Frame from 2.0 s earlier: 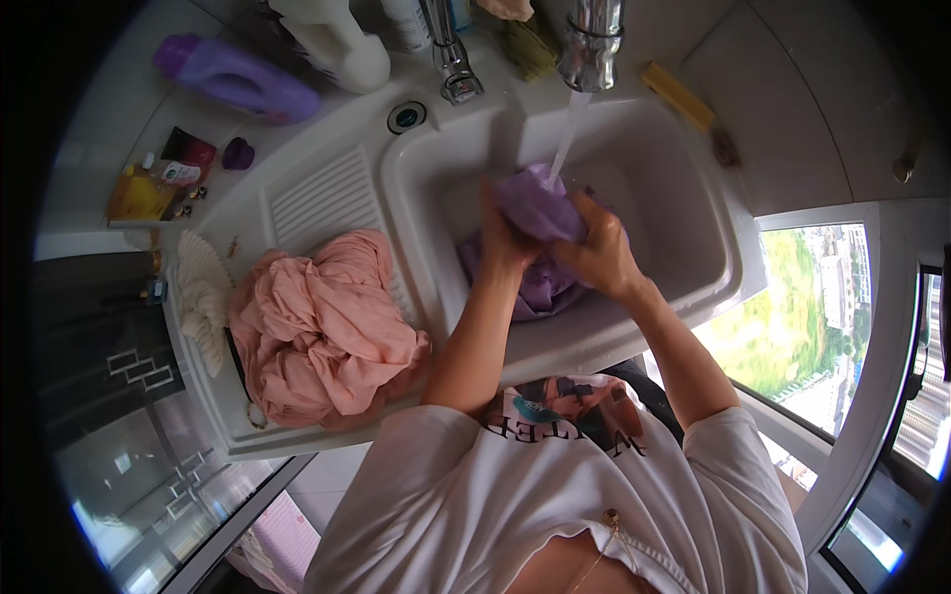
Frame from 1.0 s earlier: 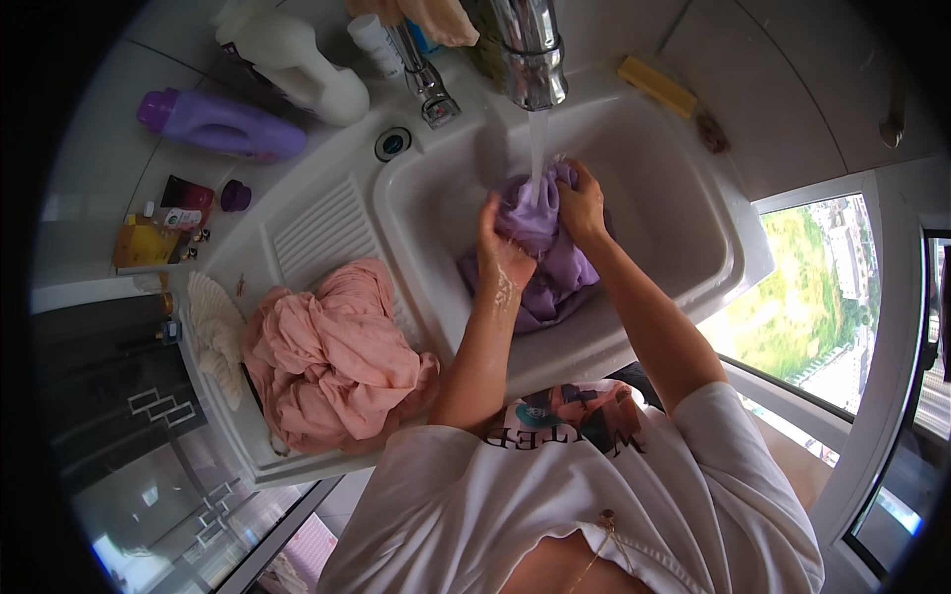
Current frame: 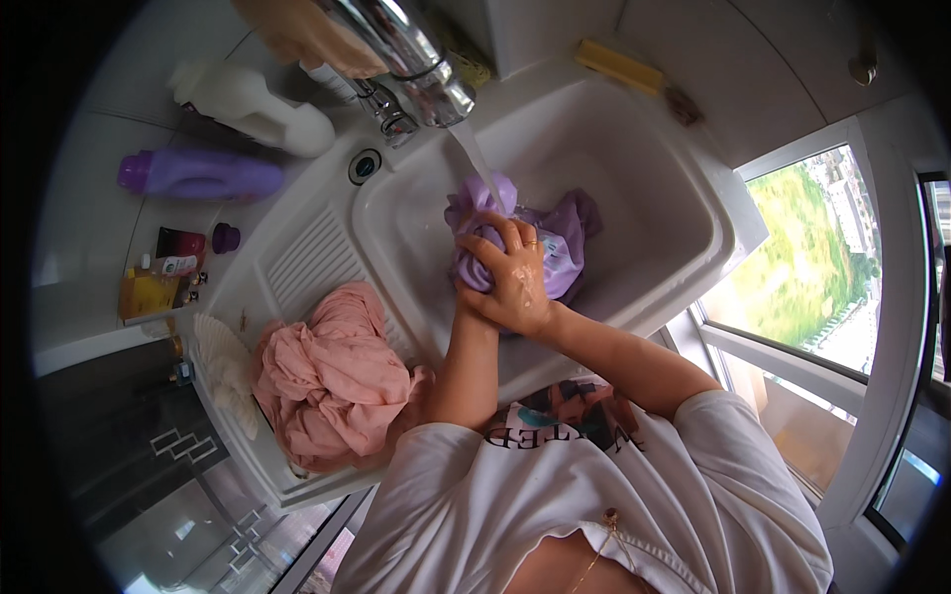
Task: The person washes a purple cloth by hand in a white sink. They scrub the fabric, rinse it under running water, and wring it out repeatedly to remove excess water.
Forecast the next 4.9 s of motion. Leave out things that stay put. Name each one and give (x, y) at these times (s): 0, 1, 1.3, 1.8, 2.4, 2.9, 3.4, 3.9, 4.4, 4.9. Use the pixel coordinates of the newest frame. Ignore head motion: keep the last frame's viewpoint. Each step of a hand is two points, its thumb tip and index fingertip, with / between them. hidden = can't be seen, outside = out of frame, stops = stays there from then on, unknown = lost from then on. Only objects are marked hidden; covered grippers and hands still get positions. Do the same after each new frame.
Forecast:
purple cloth: (528, 247) (531, 259) (533, 265) (536, 272) (532, 244) (534, 248) (535, 258) (533, 259) (538, 260) (531, 251)
left hand: (464, 206)/(488, 198) (510, 229)/(515, 222) (508, 241)/(504, 236) (499, 252)/(496, 246) (454, 201)/(479, 198) (490, 202)/(509, 191) (480, 206)/(500, 199) (498, 212)/(519, 201) (475, 209)/(505, 227) (475, 213)/(491, 205)
right hand: (474, 279)/(474, 235) (502, 217)/(513, 212) (539, 185)/(567, 170) (532, 218)/(552, 177) (531, 221)/(529, 172) (510, 188)/(525, 163) (491, 200)/(504, 194) (495, 200)/(506, 185) (487, 255)/(493, 233) (460, 273)/(466, 243)

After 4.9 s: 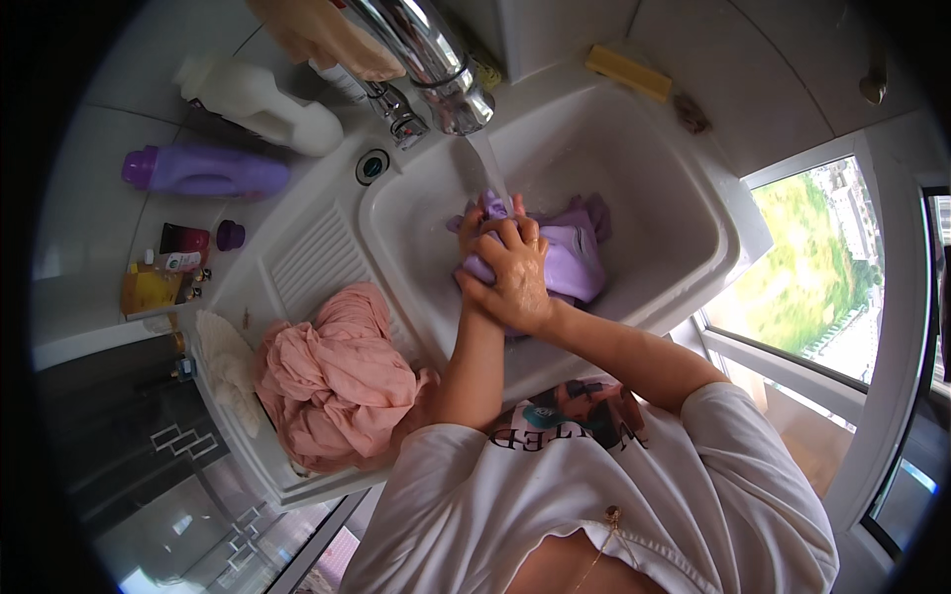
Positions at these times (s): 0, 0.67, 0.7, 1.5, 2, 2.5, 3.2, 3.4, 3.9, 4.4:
purple cloth: (541, 255) (541, 264) (539, 262) (529, 252) (525, 248) (509, 245) (520, 243) (507, 256) stops
left hand: (486, 216)/(502, 207) (451, 216)/(498, 195) (447, 214)/(494, 195) (499, 216)/(523, 203) (468, 212)/(488, 187) (468, 247)/(515, 201) (412, 207)/(449, 186) (478, 209)/(511, 194) (483, 204)/(523, 198) (475, 224)/(493, 203)
right hand: (469, 275)/(476, 246) (492, 236)/(512, 167) (500, 247)/(515, 170) (473, 277)/(475, 241) (469, 277)/(467, 251) (481, 172)/(490, 167) (554, 209)/(552, 180) (497, 272)/(487, 220) (491, 203)/(501, 174) (465, 281)/(475, 248)

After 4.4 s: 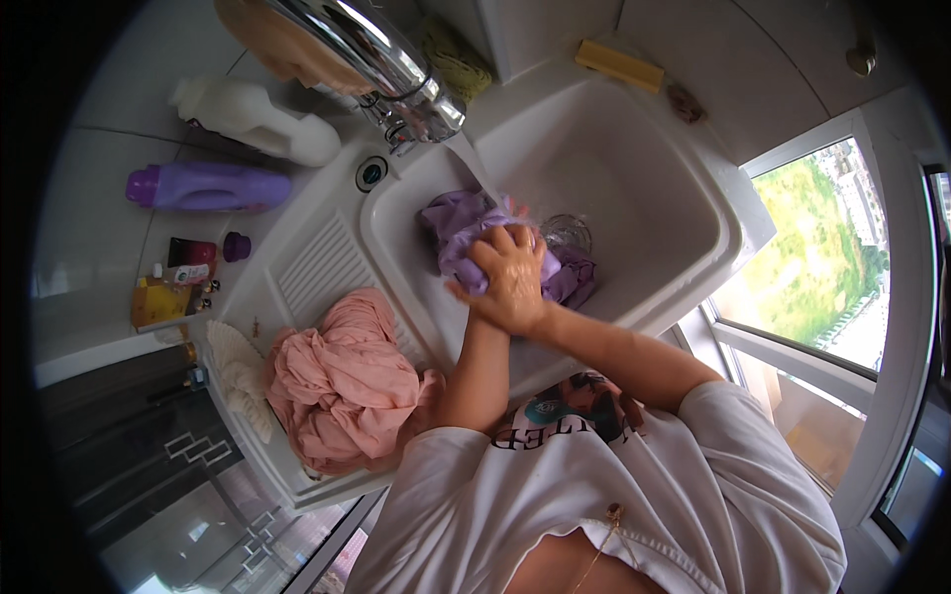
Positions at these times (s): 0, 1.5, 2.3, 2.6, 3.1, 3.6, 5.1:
left hand: (474, 227)/(490, 206) (509, 209)/(521, 210) (502, 206)/(536, 216) (491, 225)/(519, 208) (484, 200)/(518, 191) (516, 222)/(543, 215) (577, 252)/(563, 222)
right hand: (465, 284)/(474, 250) (526, 201)/(542, 199) (533, 224)/(533, 207) (490, 271)/(500, 245) (518, 200)/(527, 181) (528, 194)/(539, 185) (519, 222)/(538, 196)

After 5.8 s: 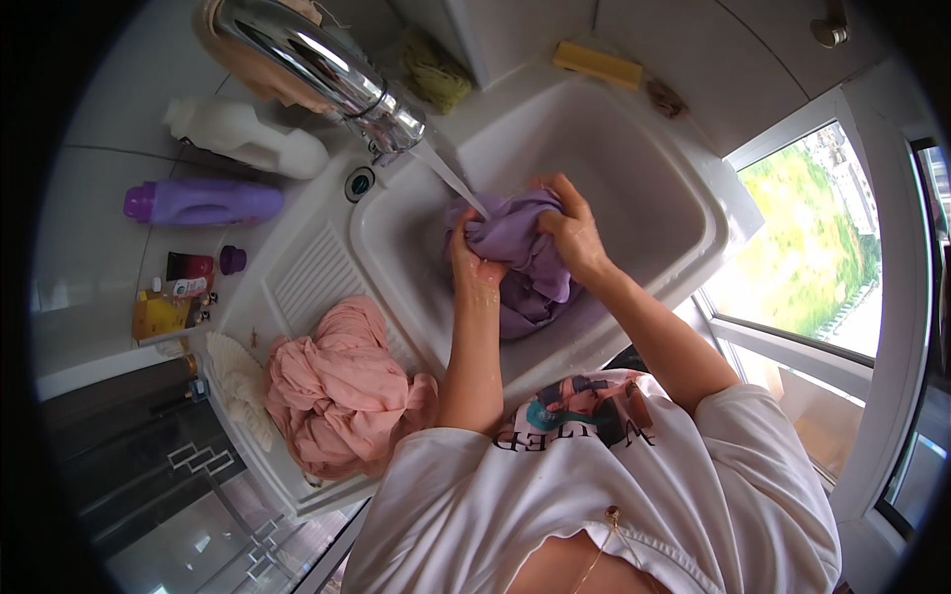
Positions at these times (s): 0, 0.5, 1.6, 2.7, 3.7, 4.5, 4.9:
left hand: (459, 209)/(485, 203) (471, 211)/(501, 196) (461, 193)/(506, 198) (462, 211)/(488, 192) (464, 209)/(487, 202) (503, 223)/(515, 223) (529, 233)/(537, 230)
right hand: (537, 226)/(531, 189) (489, 203)/(498, 189) (481, 265)/(514, 224) (533, 230)/(525, 186) (506, 214)/(511, 177) (521, 214)/(535, 205) (520, 221)/(521, 201)

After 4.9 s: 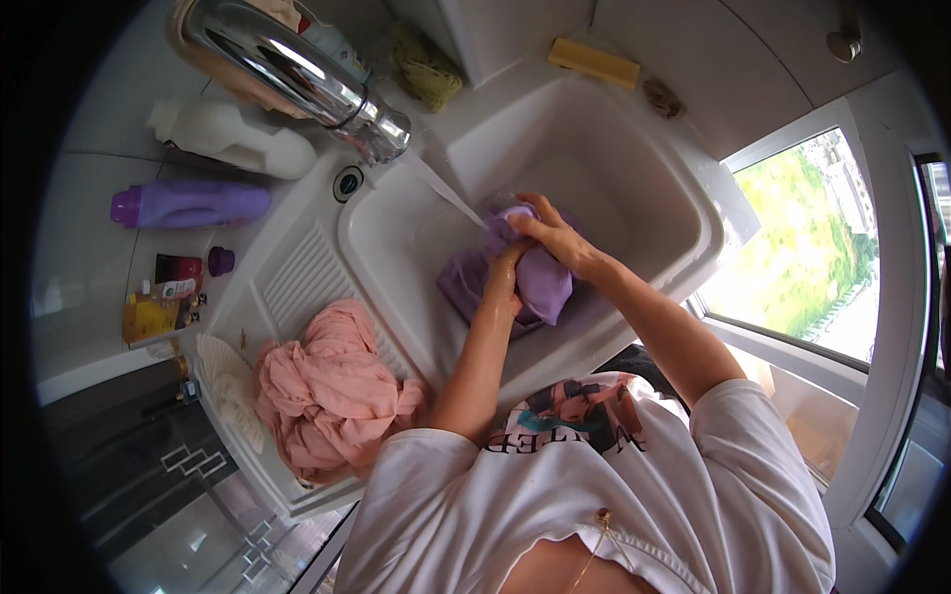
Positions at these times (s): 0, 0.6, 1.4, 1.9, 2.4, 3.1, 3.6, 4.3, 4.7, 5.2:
purple cloth: (514, 270) (521, 264) (519, 261) (510, 274) (516, 243) (522, 246) (499, 244) (522, 252) (519, 245) (515, 257)
left hand: (526, 233)/(533, 229) (499, 219)/(500, 233) (377, 151)/(371, 156) (461, 221)/(476, 231) (462, 217)/(440, 212) (503, 258)/(484, 221) (454, 218)/(485, 195) (518, 217)/(511, 218) (526, 256)/(513, 219) (499, 228)/(479, 206)
right hand: (517, 221)/(518, 200) (558, 245)/(562, 205) (561, 235)/(570, 195) (541, 285)/(511, 240) (556, 200)/(528, 154) (553, 245)/(535, 200) (495, 267)/(491, 239) (531, 205)/(548, 192) (552, 250)/(527, 196) (536, 215)/(538, 185)

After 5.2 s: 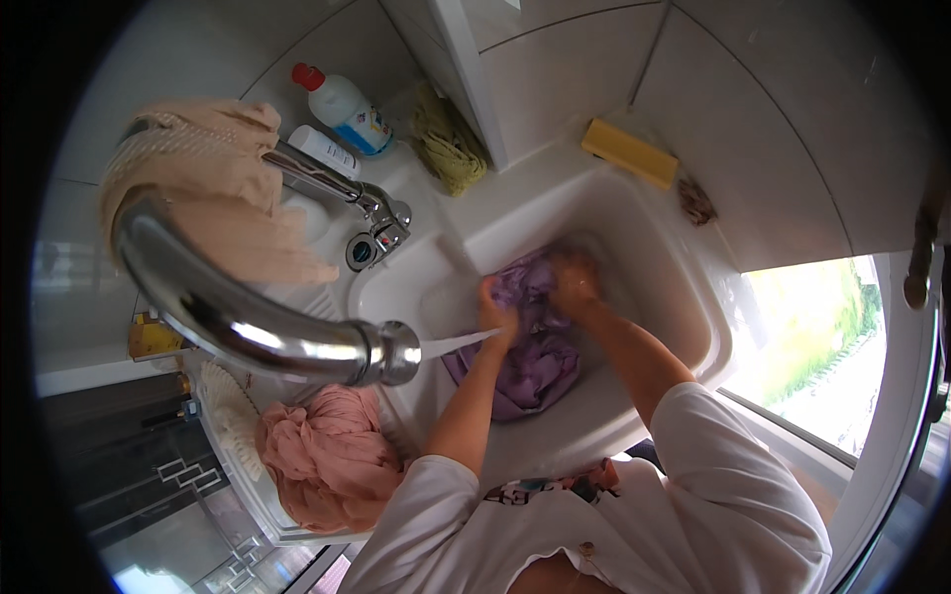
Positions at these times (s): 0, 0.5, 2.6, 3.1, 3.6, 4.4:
left hand: (511, 302)/(493, 278) (478, 308)/(512, 290) (478, 311)/(496, 292) (507, 296)/(503, 289) (515, 331)/(518, 296) (487, 317)/(511, 301)
right hand: (549, 292)/(554, 260) (487, 378)/(474, 340) (482, 378)/(483, 348) (529, 281)/(539, 248) unknown

